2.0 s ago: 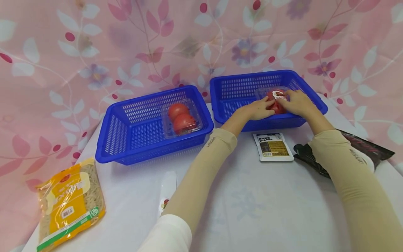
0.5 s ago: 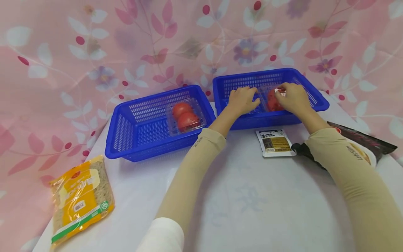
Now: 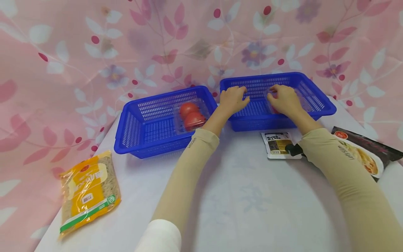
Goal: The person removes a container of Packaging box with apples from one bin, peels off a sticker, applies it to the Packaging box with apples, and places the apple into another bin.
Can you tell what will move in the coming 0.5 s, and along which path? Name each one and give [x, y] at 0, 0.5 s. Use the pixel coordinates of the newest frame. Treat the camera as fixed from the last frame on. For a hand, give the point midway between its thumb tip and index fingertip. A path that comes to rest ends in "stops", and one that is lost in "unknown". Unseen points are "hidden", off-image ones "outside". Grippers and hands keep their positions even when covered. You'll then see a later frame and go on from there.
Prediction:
left hand: [247, 94] [232, 94]
right hand: [269, 91] [252, 92]

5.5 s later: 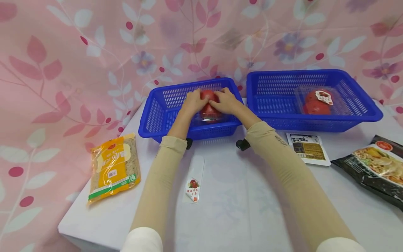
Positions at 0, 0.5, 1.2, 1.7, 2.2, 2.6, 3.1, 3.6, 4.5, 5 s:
clear plastic box of red fruit: [210, 105] [210, 97] [224, 96] [241, 106] [248, 133] [254, 154] [255, 173] [255, 176] [255, 173] [257, 173]
left hand: [204, 95] [203, 85] [216, 85] [232, 101] [239, 135] [241, 159] [242, 177] [242, 181] [242, 178] [233, 169]
right hand: [210, 96] [212, 87] [229, 82] [250, 97] [260, 132] [264, 157] [263, 175] [263, 179] [263, 177] [265, 174]

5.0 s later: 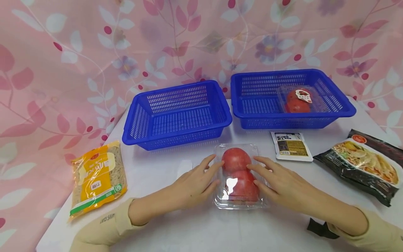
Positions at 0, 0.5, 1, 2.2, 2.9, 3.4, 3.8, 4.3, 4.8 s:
fruit label sticker: [180, 200] [180, 200] [180, 200] [200, 183] [231, 179] [237, 183] [239, 182] [241, 175] [241, 161]
white sticker backing strip: [185, 169] [185, 169] [183, 189] [203, 163] [228, 160] [230, 165] [228, 169] [213, 171] [196, 174]
left hand: [220, 172] [196, 167] [190, 179] [208, 169] [231, 168] [234, 173] [230, 177] [215, 177] [199, 174]
right hand: [251, 174] [251, 168] [249, 170] [240, 174] [239, 174] [242, 177] [245, 174] [246, 167] [250, 157]

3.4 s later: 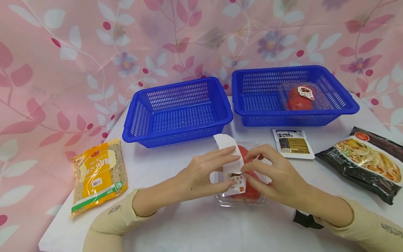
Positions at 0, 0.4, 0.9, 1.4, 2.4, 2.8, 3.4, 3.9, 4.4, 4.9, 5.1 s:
fruit label sticker: [237, 182] [240, 180] [242, 173] [242, 160] [242, 165] stops
white sticker backing strip: [231, 164] [229, 167] [214, 169] [196, 172] [192, 166] stops
left hand: [234, 172] [231, 176] [216, 175] [199, 172] [209, 171] [228, 168] [233, 176] [232, 184] stops
right hand: [243, 175] [246, 172] [247, 166] [251, 155] [247, 159] [245, 159] [246, 158] [245, 157] [243, 159] [246, 172] [246, 178]

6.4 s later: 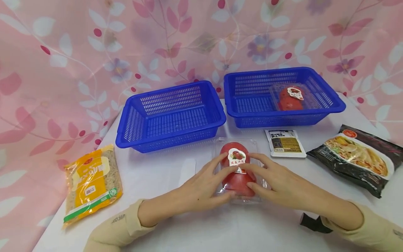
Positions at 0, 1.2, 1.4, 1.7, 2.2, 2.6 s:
clear plastic box of red fruit: [238, 171] [254, 118] [255, 110] [256, 98] [261, 93] [260, 89]
fruit label sticker: [237, 160] [254, 107] [256, 100] [256, 87] [258, 76] [258, 73]
left hand: [237, 181] [254, 125] [256, 115] [256, 100] [259, 85] [255, 79]
right hand: [243, 177] [258, 124] [259, 115] [260, 100] [262, 84] [262, 78]

